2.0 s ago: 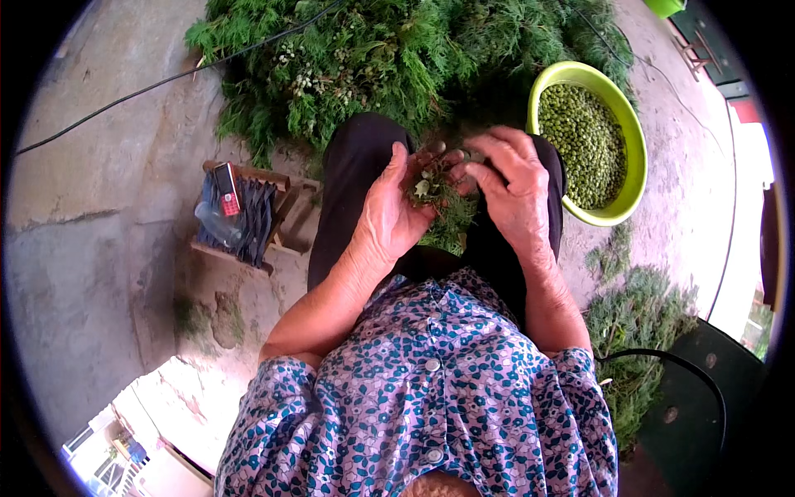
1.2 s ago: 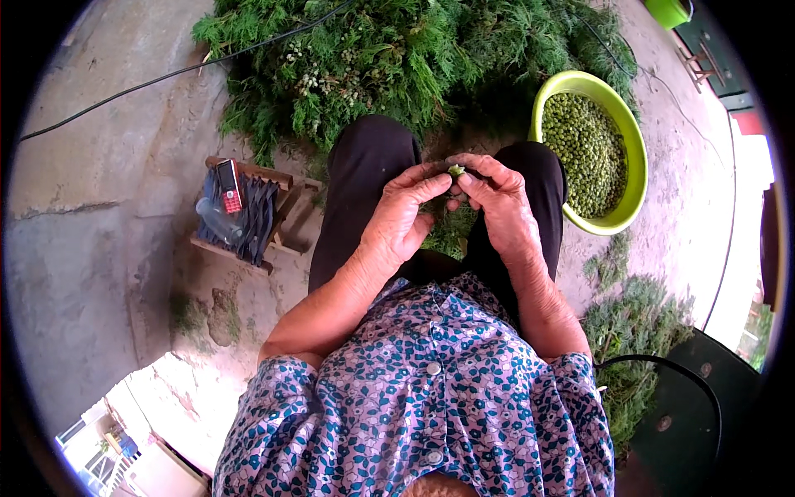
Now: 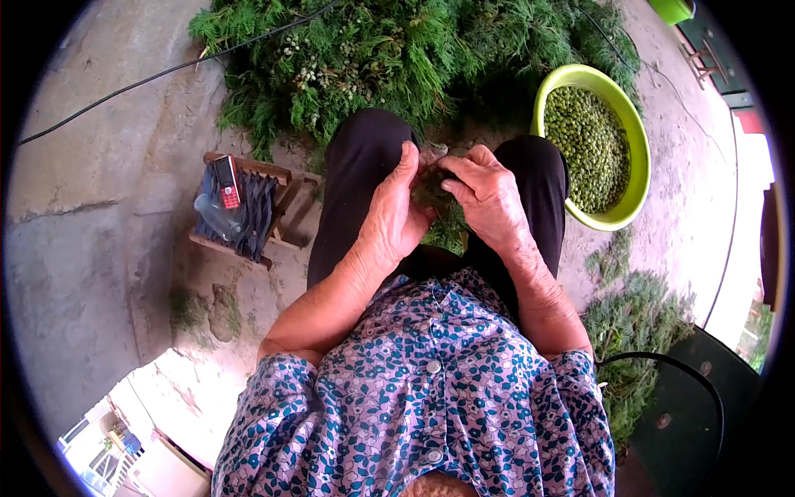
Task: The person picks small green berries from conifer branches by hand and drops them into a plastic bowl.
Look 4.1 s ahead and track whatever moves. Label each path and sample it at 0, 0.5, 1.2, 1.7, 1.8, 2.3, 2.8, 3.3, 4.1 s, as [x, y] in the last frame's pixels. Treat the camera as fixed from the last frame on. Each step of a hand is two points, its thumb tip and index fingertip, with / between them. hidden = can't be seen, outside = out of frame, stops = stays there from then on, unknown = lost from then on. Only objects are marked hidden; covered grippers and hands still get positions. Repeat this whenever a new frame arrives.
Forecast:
small conifer sprig with berries: [431, 186] [446, 187] [434, 191] [435, 193] [435, 192] [431, 195] [431, 216] [434, 181] [420, 178]
left hand: [401, 145]/[440, 155] [445, 167]/[452, 166] [431, 162]/[433, 175] [441, 172]/[439, 178] [439, 168]/[439, 178] [438, 173]/[439, 177] [450, 186]/[445, 197] [402, 140]/[445, 152] [377, 136]/[440, 136]
right hand: [450, 185]/[445, 165] [462, 176]/[465, 167] [479, 158]/[472, 155] [459, 173]/[455, 168] [458, 170]/[454, 167] [482, 151]/[468, 161] [483, 147]/[473, 155] [467, 176]/[459, 156] [457, 181]/[466, 172]

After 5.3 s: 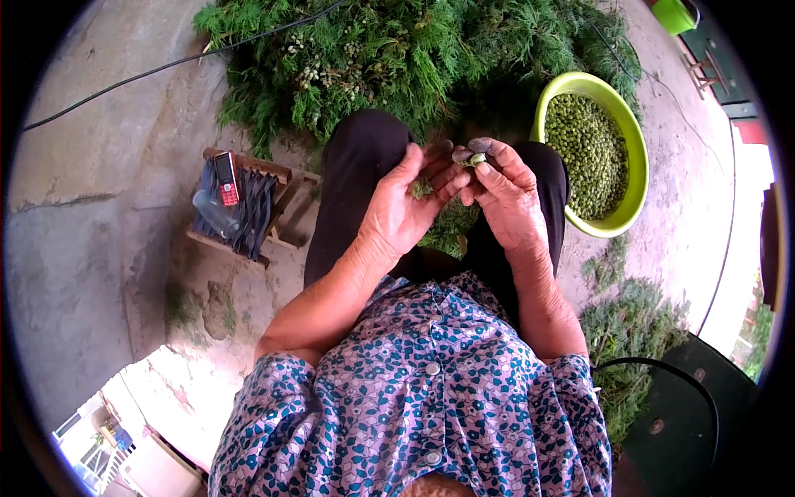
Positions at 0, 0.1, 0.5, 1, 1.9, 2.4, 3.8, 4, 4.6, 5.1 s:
left hand: [400, 143]/[445, 148] [431, 156]/[447, 155] [440, 166]/[448, 170] [402, 140]/[442, 147] [396, 141]/[450, 149] [380, 137]/[449, 138] [464, 279]/[467, 259] [448, 292]/[450, 277] [436, 288]/[434, 283] [436, 283]/[440, 272]
right hand: [486, 164]/[475, 144] [482, 163]/[474, 144] [467, 171]/[461, 159] [503, 159]/[498, 148] [487, 155]/[487, 151] [441, 191]/[438, 172] [666, 169]/[647, 161] [669, 172]/[661, 167] [614, 125]/[610, 111] [593, 116]/[588, 103]

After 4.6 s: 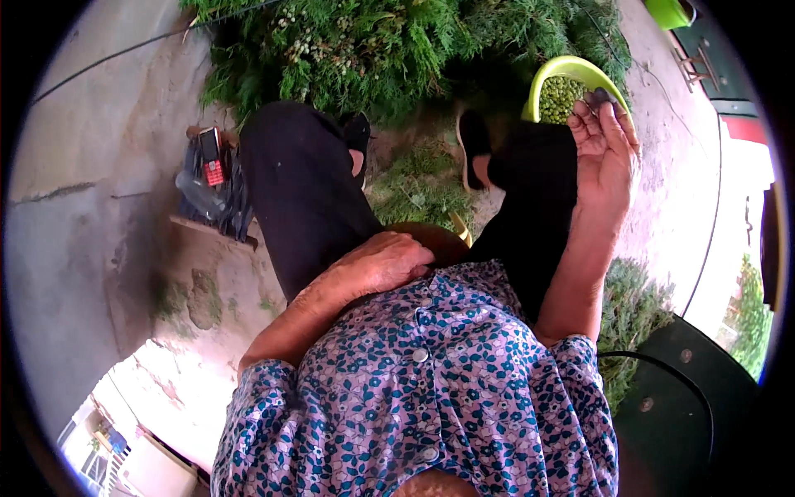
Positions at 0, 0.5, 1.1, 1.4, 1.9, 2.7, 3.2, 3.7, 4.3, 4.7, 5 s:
conifer branch with pale green berries: hidden hidden hidden hidden hidden hidden outside outside outside outside [592, 31]
left hand: [421, 271]/[419, 267] [421, 267]/[425, 255] [398, 227]/[392, 215] [374, 83]/[376, 60] [340, 88]/[342, 61] [360, 91]/[364, 54] [431, 128]/[434, 96] [459, 120]/[458, 96] [443, 93]/[424, 90] [464, 1]/outside [520, 28]/[554, 12]
right hand: [608, 107]/[604, 94] [588, 97]/[583, 83] [493, 67]/[489, 61] [445, 167]/[445, 162] [406, 269]/[401, 256] [422, 183]/[422, 179] [581, 123]/[569, 120] [448, 31]/[449, 27] outside outside [680, 26]/[658, 5]

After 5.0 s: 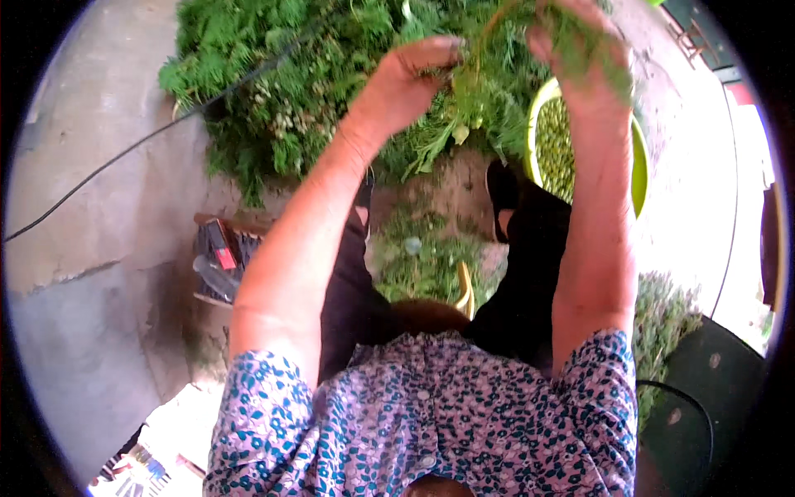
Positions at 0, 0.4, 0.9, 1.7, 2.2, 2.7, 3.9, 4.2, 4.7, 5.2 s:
conifer branch with pale green berries: [478, 81] [484, 106] [378, 54] [433, 39] [426, 39] [409, 34] [402, 30] [384, 28] [398, 32] [393, 38]
left hand: [447, 82]/[472, 59] [473, 82]/[483, 71] [351, 37]/[375, 44] [383, 32]/[382, 18] [418, 52]/[420, 46] [409, 47]/[414, 42] [406, 36]/[415, 40] [389, 28]/[396, 33] [402, 31]/[405, 44] [418, 44]/[417, 52]
right hand: [590, 23]/[569, 8] [546, 21]/[554, 0] [501, 23]/[511, 6] [439, 56]/[434, 43] [441, 47]/[434, 46] [437, 45]/[435, 29] [450, 27]/[438, 31] [455, 24]/[444, 19] [460, 21]/[452, 24] [461, 25]/[448, 35]

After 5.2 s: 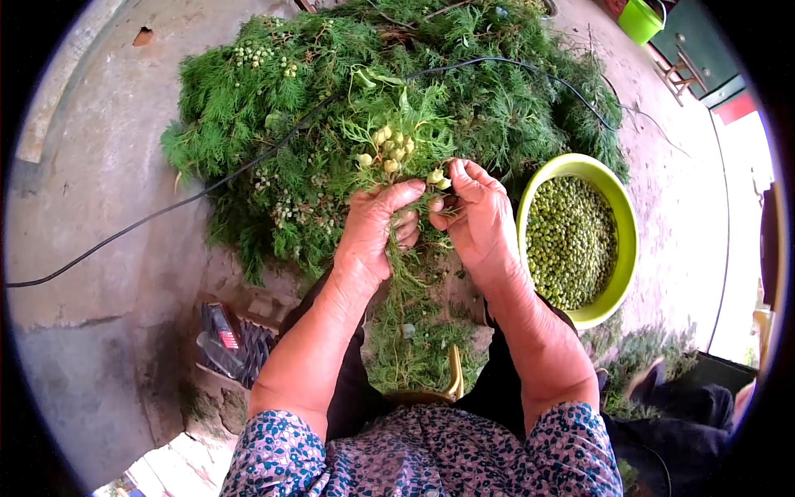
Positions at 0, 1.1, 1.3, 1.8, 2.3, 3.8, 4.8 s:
conifer branch with pale green berries: [394, 171] [400, 175] [398, 172] [406, 175] [427, 189] [452, 171] [509, 278]
left hand: [417, 182]/[415, 189] [434, 188]/[426, 195] [430, 183]/[427, 179] [437, 191]/[436, 184] [459, 209]/[451, 198] [457, 186]/[462, 183] [517, 303]/[519, 291]
right hand: [458, 160]/[445, 168] [505, 159]/[497, 153] [475, 162]/[460, 168] [452, 181]/[448, 179] [484, 155]/[470, 154] [510, 158]/[502, 157] [527, 293]/[523, 280]

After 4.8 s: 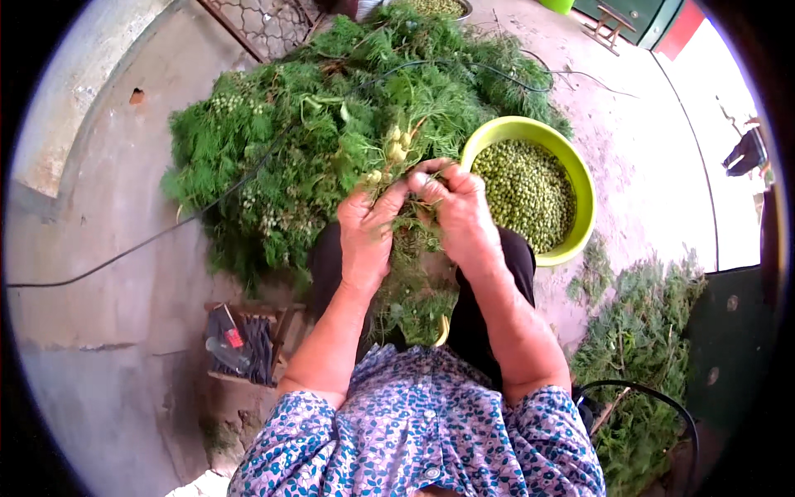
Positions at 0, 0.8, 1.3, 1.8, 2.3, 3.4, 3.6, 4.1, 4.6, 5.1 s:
conifer branch with pale green berries: [395, 171] [355, 228] [392, 228] [368, 231] [379, 234] [405, 238] [413, 227] [429, 234] [436, 235] [439, 240]
left hand: [403, 182]/[406, 178] [364, 248]/[374, 239] [429, 248]/[407, 214] [401, 233]/[382, 214] [416, 249]/[394, 223] [404, 251]/[410, 247] [406, 254]/[410, 239] [416, 260]/[415, 267] [414, 265]/[411, 270] [412, 269]/[409, 260]
right hand: [415, 180]/[414, 176] [506, 210]/[462, 204] [426, 261]/[425, 223] [435, 249]/[422, 237] [412, 270]/[405, 264] [477, 241]/[472, 224] [417, 276]/[418, 251] [419, 262]/[423, 231] [427, 271]/[434, 251] [426, 274]/[435, 254]

